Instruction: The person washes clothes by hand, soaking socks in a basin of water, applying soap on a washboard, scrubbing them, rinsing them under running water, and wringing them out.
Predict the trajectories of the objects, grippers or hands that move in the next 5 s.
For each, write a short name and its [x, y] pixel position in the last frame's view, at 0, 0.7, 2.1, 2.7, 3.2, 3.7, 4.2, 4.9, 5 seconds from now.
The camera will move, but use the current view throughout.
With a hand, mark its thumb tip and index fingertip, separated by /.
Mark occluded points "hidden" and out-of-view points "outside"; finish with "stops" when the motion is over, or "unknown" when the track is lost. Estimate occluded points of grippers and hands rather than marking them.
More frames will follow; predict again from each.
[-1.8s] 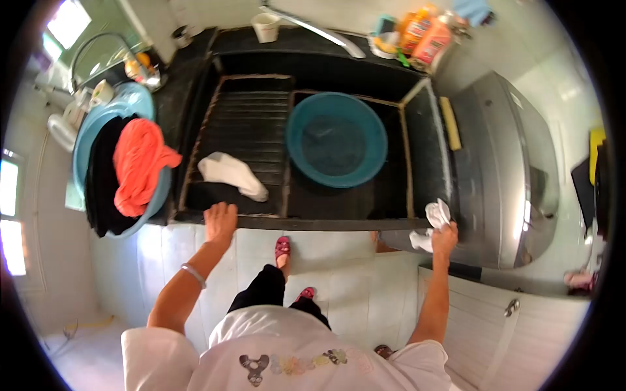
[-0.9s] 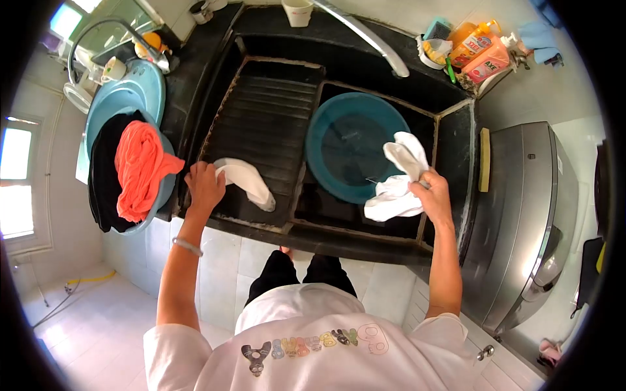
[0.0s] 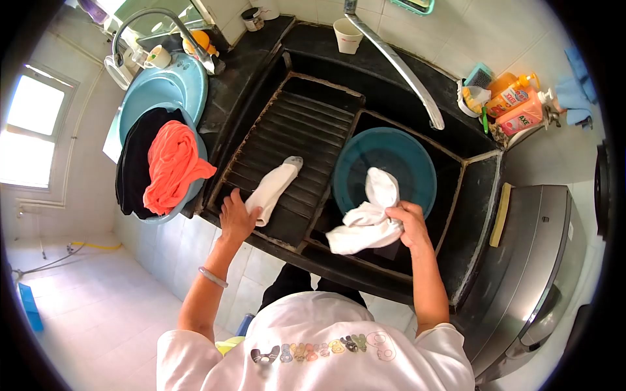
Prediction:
bunch of white socks: [370, 217] [313, 188] [357, 230] [304, 271] [300, 240] [339, 200] [379, 190] [380, 179] [379, 185]
left hand: [255, 208]/[239, 190] [278, 159]/[278, 157] [361, 207]/[354, 167] [289, 218]/[282, 181] [264, 253]/[226, 220] [340, 221]/[339, 186] [364, 204]/[375, 184] [370, 158]/[389, 168] [380, 168]/[388, 175]
right hand: [388, 209]/[389, 213] [322, 192]/[330, 195] [364, 191]/[367, 185] [296, 242]/[286, 199] [300, 214]/[302, 209] [343, 168]/[349, 166] [396, 175]/[401, 178] [358, 195]/[365, 187] [350, 200]/[363, 194]

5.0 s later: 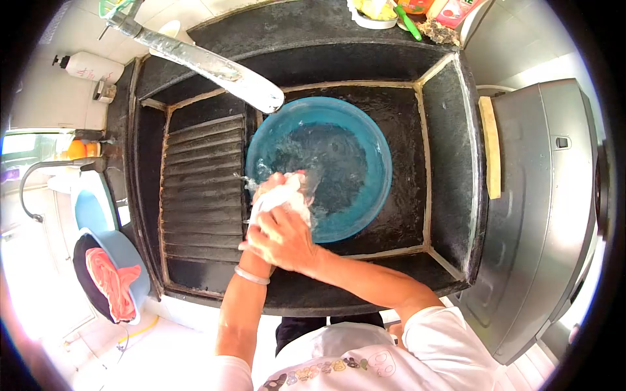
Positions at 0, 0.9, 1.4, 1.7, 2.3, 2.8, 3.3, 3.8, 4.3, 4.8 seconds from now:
bunch of white socks: [281, 202] [321, 188] [195, 215] [197, 210] [200, 206] [202, 211] [200, 233] [189, 228] [193, 223] [193, 221]
yellow soap bar: outside outside outside outside outside [165, 192] [179, 191] [181, 162] [178, 216] [190, 192]
left hand: [278, 175]/[293, 178] [311, 195]/[302, 185] [199, 234]/[184, 228] [203, 234]/[190, 230] [204, 233]/[196, 224] [201, 231]/[193, 223] [206, 260]/[198, 254] [211, 267]/[194, 256] [210, 269]/[192, 262] [211, 258]/[198, 245]
right hand: [248, 246]/[256, 234] [335, 162]/[332, 166] [187, 189]/[194, 174] [104, 100]/[107, 100] outside [151, 196]/[157, 167] [181, 204]/[179, 192] [178, 176]/[178, 164] [177, 218]/[176, 207] [190, 206]/[190, 195]

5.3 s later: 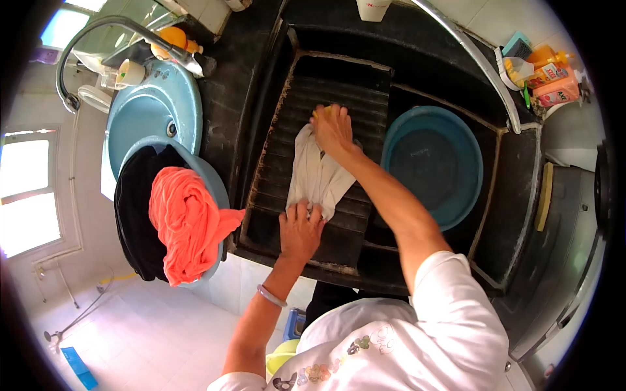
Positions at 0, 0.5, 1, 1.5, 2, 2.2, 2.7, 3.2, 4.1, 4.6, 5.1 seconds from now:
bunch of white socks: [318, 174] [328, 164] [326, 154] [337, 176] [330, 176] [330, 172] [330, 173] [312, 189] stops
yellow soap bar: [322, 112] [282, 165] [366, 119] [416, 122] [352, 126] [348, 132] [355, 139] [353, 158] [364, 148] [327, 143] [294, 139]
left hand: [322, 225]/[317, 209] [328, 217]/[321, 202] [327, 189]/[318, 184] [312, 197]/[321, 193] [333, 218]/[334, 208] [347, 214]/[340, 204] [337, 193]/[332, 190] [308, 217]/[305, 214] [327, 230]/[326, 216] [324, 236]/[327, 225] [313, 235]/[314, 225]
right hand: [314, 121]/[317, 115] [282, 179]/[278, 170] [355, 130]/[357, 117] [409, 122]/[413, 112] [342, 140]/[343, 122] [338, 145]/[340, 128] [352, 149]/[351, 132] [354, 158]/[347, 150] [352, 149]/[358, 138] [318, 174]/[321, 168] [294, 152]/[296, 148]

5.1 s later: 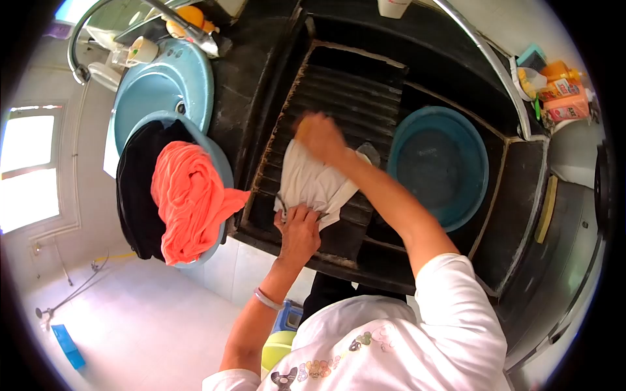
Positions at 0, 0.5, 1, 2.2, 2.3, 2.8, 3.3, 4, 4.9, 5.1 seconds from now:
bunch of white socks: [318, 181] [315, 177] [322, 169] [320, 181] [320, 176] [327, 167] [329, 177] [340, 86] [328, 163] [325, 166]
yellow soap bar: [304, 126] [289, 153] [273, 183] [314, 136] [339, 104] [294, 186] [396, 148] [474, 196] [344, 90] [302, 141]
left hand: [316, 224]/[318, 214] [317, 225]/[318, 216] [315, 222]/[313, 214] [316, 221]/[312, 220] [316, 220]/[312, 220] [313, 222]/[311, 221] [314, 219]/[290, 194] [314, 101]/[339, 90] [322, 218]/[329, 204] [322, 219]/[330, 204]
right hand: [303, 140]/[305, 136] [296, 118]/[295, 107] [279, 177]/[280, 174] [310, 149]/[314, 147] [317, 118]/[321, 116] [294, 202]/[290, 192] [392, 153]/[394, 137] [467, 195]/[471, 182] [326, 106]/[331, 99] [304, 155]/[302, 151]

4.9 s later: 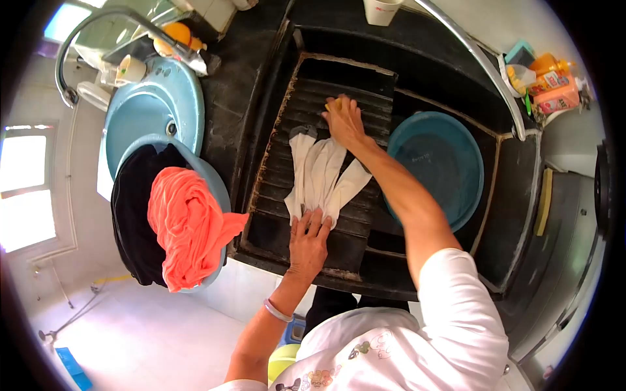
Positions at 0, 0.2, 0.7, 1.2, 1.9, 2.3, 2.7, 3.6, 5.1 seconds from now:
bunch of white socks: [324, 178] [321, 181] [323, 176] [322, 175] [320, 184] [326, 187] [335, 189] [334, 180] [328, 196]
yellow soap bar: [335, 103] [296, 157] [308, 138] [319, 121] [328, 124] [334, 125] hidden hidden hidden
left hand: [322, 234]/[327, 219] [322, 235]/[329, 219] [321, 235]/[329, 219] [327, 230]/[326, 201] [327, 237]/[326, 211] [295, 211]/[288, 201] [317, 239]/[319, 229] [334, 224]/[336, 219] [297, 178]/[293, 179]
right hand: [319, 120]/[323, 112] [299, 171]/[297, 167] [324, 108]/[327, 102] [314, 129]/[319, 120] [299, 138]/[298, 130] [305, 140]/[295, 135] [345, 150]/[339, 143] [369, 167]/[373, 161] [303, 165]/[305, 151]

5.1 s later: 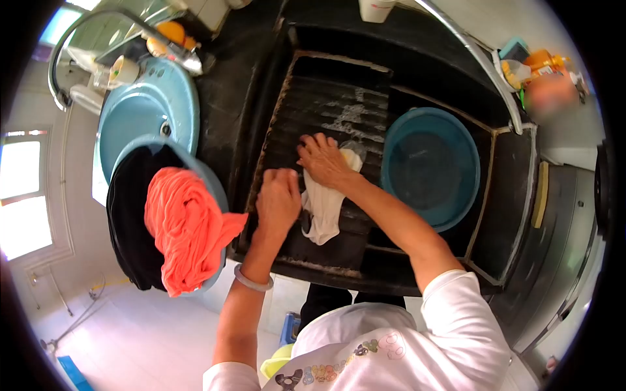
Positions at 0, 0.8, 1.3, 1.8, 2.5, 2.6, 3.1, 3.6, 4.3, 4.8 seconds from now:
bunch of white socks: [326, 194] [365, 143] [344, 196] [338, 187] [335, 160] [332, 177] [326, 188] [329, 181] [331, 176] [327, 176]
yellow soap bar: hidden [442, 160] [383, 146] [326, 137] [391, 94] [362, 114] [313, 146] [336, 122] [437, 151] [445, 149]
left hand: [296, 176]/[291, 177] [363, 157]/[339, 102] [320, 240]/[336, 229] [339, 215]/[320, 193] [331, 206]/[342, 191] [329, 229]/[339, 206] [327, 228]/[333, 206] stops
right hand: [300, 163]/[302, 149] [440, 136]/[434, 133] [328, 159]/[331, 146] [322, 147]/[325, 134] [380, 89]/[381, 81] [351, 120]/[353, 102] [306, 159]/[310, 148] [330, 136]/[331, 126] [428, 160]/[423, 144] [432, 169]/[426, 156]

